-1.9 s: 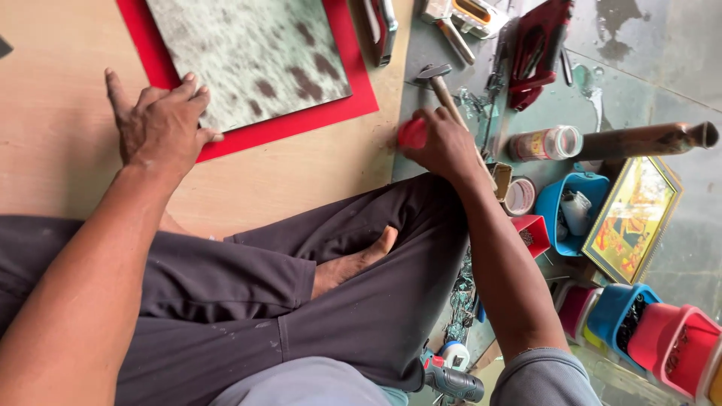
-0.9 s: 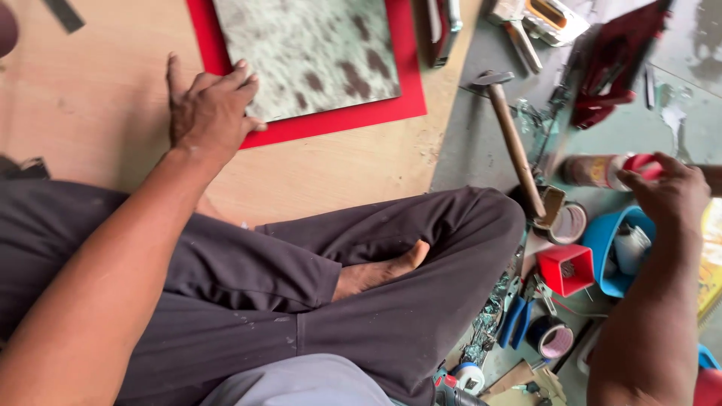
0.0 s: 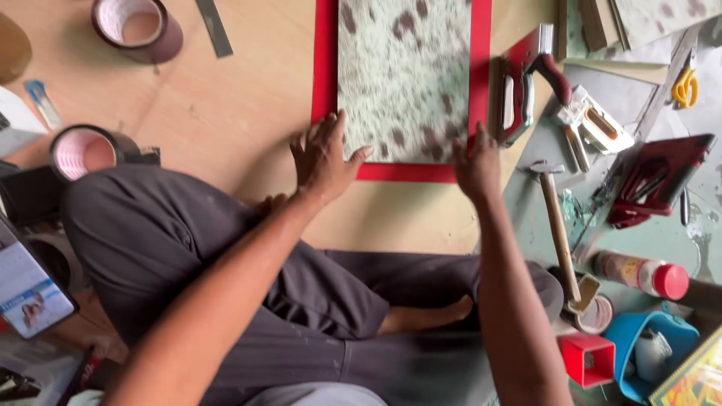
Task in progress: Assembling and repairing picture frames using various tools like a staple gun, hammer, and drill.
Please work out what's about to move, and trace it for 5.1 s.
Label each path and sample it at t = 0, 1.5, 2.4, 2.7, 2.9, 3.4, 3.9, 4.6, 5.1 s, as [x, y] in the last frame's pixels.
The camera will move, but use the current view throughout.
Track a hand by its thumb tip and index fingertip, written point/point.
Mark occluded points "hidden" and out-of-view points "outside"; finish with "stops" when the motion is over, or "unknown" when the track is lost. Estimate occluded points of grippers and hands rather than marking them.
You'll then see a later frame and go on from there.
picture frame with spotted backing board: [404, 73] [365, 88] [371, 100] [370, 101] [371, 102] [363, 87] [375, 99] [383, 110] [375, 98]
chrome staple gun with maroon handle: [526, 81] [521, 119] [485, 151] [482, 150] [484, 148] [486, 154] [437, 188] [430, 180] [437, 177]
left hand: [370, 152]/[342, 111] [397, 158]/[395, 117] [396, 158]/[394, 119] [395, 159]/[392, 120] [396, 158]/[393, 118] [386, 168]/[384, 125] [323, 198]/[340, 117] [331, 204]/[342, 109] [329, 197]/[337, 103]
right hand: [457, 144]/[479, 123] [540, 112]/[528, 120] [490, 163]/[495, 171] [486, 160]/[493, 168] [485, 159]/[493, 169] [484, 161]/[491, 169] [436, 196]/[448, 208] [429, 191]/[441, 205] [433, 181]/[441, 194]

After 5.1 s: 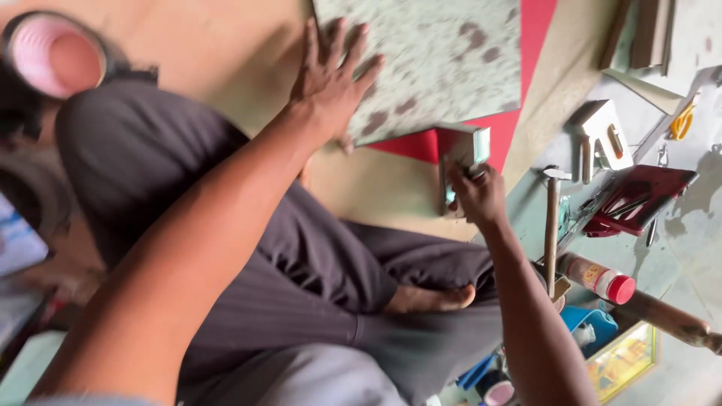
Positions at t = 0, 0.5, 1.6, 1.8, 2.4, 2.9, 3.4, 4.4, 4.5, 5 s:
picture frame with spotted backing board: [423, 59] [419, 70] [430, 73] [417, 62] [421, 59] [445, 60] [443, 59] [452, 47] [438, 74] [448, 60]
chrome staple gun with maroon handle: [463, 164] [412, 197] [376, 182] [384, 180] [490, 203] [505, 220] stops
hammer with wooden handle: [552, 226] [552, 226] [552, 226] [552, 226] [552, 226] [550, 218] [440, 186] [415, 146] [421, 174] [477, 161]
left hand: [341, 154]/[380, 52] [339, 156]/[380, 61] [343, 151]/[380, 49] [342, 156]/[373, 63] [335, 144]/[373, 69] [362, 109]/[373, 49] [361, 111]/[377, 43] [351, 126]/[368, 37] [357, 127]/[376, 48] [396, 152]/[418, 112]
right hand: [453, 166]/[455, 180] [411, 203]/[412, 219] [373, 187]/[390, 193] [379, 186]/[393, 191] [470, 218]/[503, 201] [538, 224]/[559, 211] [441, 188]/[442, 179] [404, 167]/[415, 140] [420, 175]/[434, 154] [468, 177]/[496, 154]

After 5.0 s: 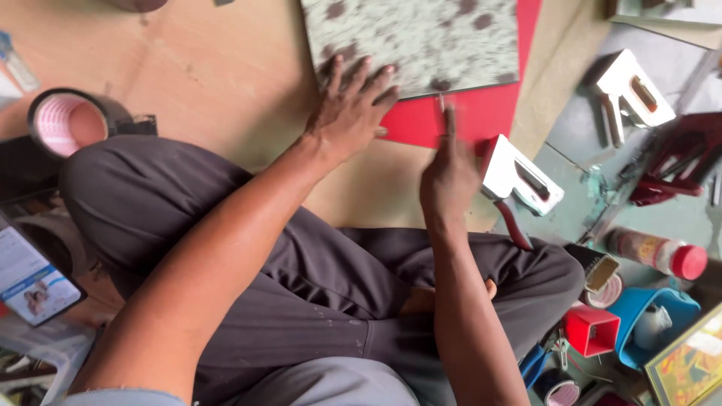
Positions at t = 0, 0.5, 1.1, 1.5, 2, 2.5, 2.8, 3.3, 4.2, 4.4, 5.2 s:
picture frame with spotted backing board: [412, 32] [409, 12] [409, 27] [408, 16] [407, 23] [407, 20] outside [416, 27] [411, 38] [405, 36] [401, 17]
chrome staple gun with maroon handle: [518, 180] [518, 180] [517, 161] [604, 101] [638, 81] stops
hammer with wooden handle: [447, 122] [469, 111] [544, 201] [665, 108] [525, 115] [546, 100] [550, 96] [528, 151] stops
left hand: [384, 137]/[395, 91] [379, 137]/[389, 91] [378, 131]/[394, 89] [378, 128]/[395, 87] [378, 128]/[397, 88] [379, 131]/[402, 88] [376, 122]/[382, 62] [362, 75]/[320, 21] [377, 133]/[350, 37] [372, 143]/[352, 35] [372, 141]/[359, 59]
right hand: [454, 143]/[475, 111] [459, 148]/[473, 119] [514, 189]/[534, 194] [616, 97]/[631, 109] [532, 125]/[531, 122] [528, 126]/[529, 106] [537, 117]/[547, 102] [495, 87]/[517, 67] [470, 139]/[515, 59] [463, 137]/[505, 71] [550, 97]/[581, 78]

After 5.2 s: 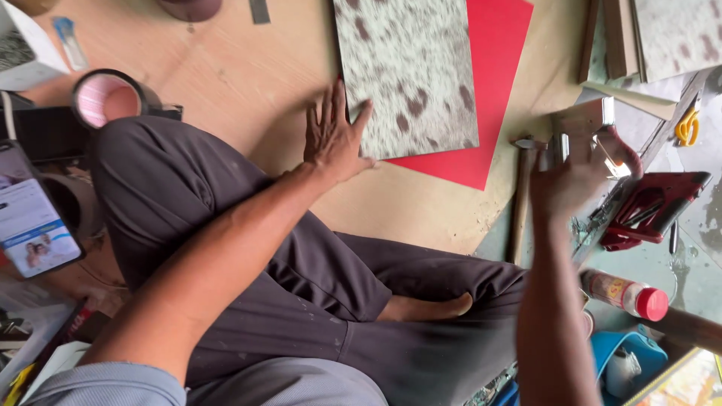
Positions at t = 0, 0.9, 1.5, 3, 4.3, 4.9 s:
picture frame with spotted backing board: [406, 65] [393, 82] [402, 101] [398, 85] [424, 97] [407, 100]
chrome staple gun with maroon handle: [587, 135] [537, 148] [452, 170] [414, 195] [398, 176] [499, 192]
left hand: [374, 172]/[367, 98] [379, 166]/[379, 92] [384, 175]/[379, 93] [360, 188]/[379, 91] [373, 165]/[388, 80] [387, 179]/[381, 99]
right hand: [538, 144]/[565, 128] [546, 172]/[547, 180] [470, 191]/[484, 214] [434, 210]/[439, 226] [407, 204]/[416, 217] [501, 207]/[509, 211]

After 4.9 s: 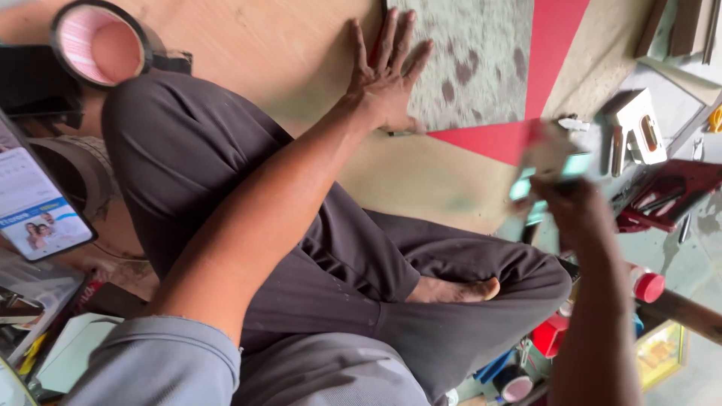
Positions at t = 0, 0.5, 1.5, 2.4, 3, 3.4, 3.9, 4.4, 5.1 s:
picture frame with spotted backing board: [460, 47] [461, 56] [456, 62] [463, 55] [461, 52] [468, 57] [464, 54] stops
chrome staple gun with maroon handle: [549, 171] [595, 199] [576, 178] [614, 189] [625, 163] [634, 159] stops
hammer with wooden handle: [567, 126] [567, 126] [567, 126] [567, 126] [567, 126] [553, 169] [497, 150] [491, 155] [557, 144]
left hand: [418, 137]/[430, 40] [420, 133]/[427, 36] [393, 141]/[422, 33] [393, 141]/[427, 34] [393, 143]/[424, 33] [393, 143]/[427, 32] [390, 145]/[425, 36] [388, 135]/[423, 31] [410, 129]/[420, 28]
right hand: [533, 186]/[536, 191] [591, 209]/[605, 212] [554, 182]/[587, 155] [603, 200]/[609, 192] [644, 180]/[673, 164] [523, 172]/[565, 151] [487, 164]/[497, 142] [471, 167]/[474, 144] [542, 164]/[556, 148]

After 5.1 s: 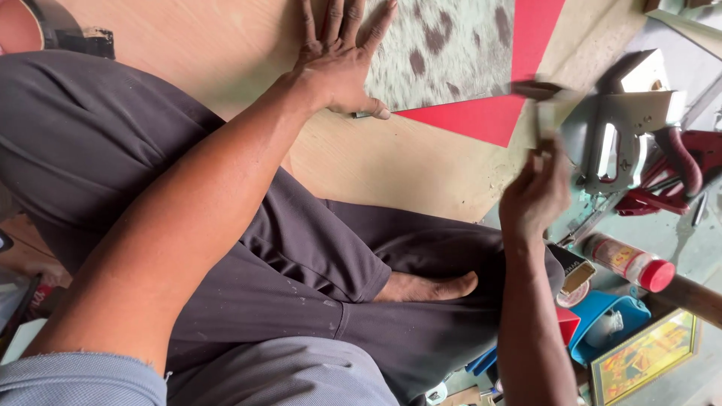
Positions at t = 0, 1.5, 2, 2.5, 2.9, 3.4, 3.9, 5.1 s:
picture frame with spotted backing board: [438, 34] outside [505, 33] outside outside outside outside outside
chrome staple gun with maroon handle: [632, 135] [632, 135] [632, 135] [632, 135] [626, 141] [622, 135] [525, 122] [507, 136]
hammer with wooden handle: [544, 135] [551, 184] stops
left hand: [385, 119]/[388, 1] [415, 62]/outside [438, 32]/outside [407, 92]/[420, 12] [393, 98]/outside [392, 99]/outside [392, 95]/outside [385, 100]/outside
right hand: [535, 153]/[550, 134] [486, 67]/[529, 47] [508, 117]/[494, 113] [629, 130]/[647, 125] [643, 153]/[660, 159] [607, 141]/[603, 151] [520, 126]/[514, 138] [492, 146]/[499, 170]

